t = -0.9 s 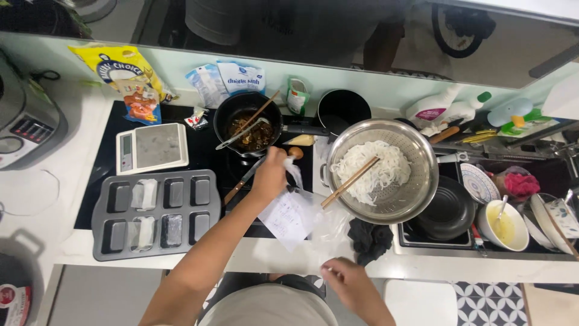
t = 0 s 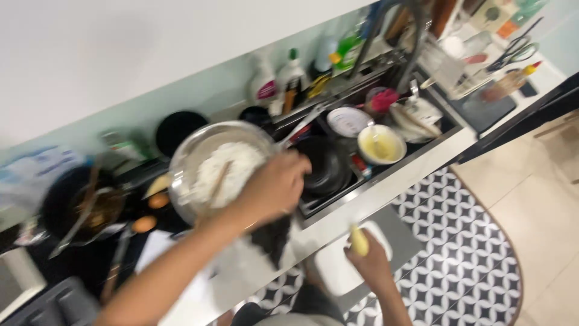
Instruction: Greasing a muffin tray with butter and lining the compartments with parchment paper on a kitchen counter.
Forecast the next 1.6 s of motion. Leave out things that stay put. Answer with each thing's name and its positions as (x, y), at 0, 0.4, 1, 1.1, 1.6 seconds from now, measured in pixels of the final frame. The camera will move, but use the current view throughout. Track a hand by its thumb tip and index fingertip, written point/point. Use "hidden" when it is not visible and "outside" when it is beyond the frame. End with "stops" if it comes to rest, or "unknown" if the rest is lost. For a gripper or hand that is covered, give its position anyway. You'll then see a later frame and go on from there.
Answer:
yellow-handled scissors: (318, 87) (324, 72) (333, 73) (335, 105) (344, 284)
butter in clear plastic wrap: (359, 240) (371, 234) (375, 238) (379, 240) (369, 254)
white trash bin lid: (348, 261) (348, 261) (363, 259) (367, 261) (376, 279)
left hand: (298, 175)/(304, 170) (319, 81)/(318, 80) (329, 67)/(326, 73) (339, 111)/(338, 107) (351, 293)/(347, 285)
right hand: (345, 251)/(349, 242) (371, 239)/(371, 229) (376, 246)/(373, 235) (379, 248)/(375, 237) (368, 260)/(359, 257)

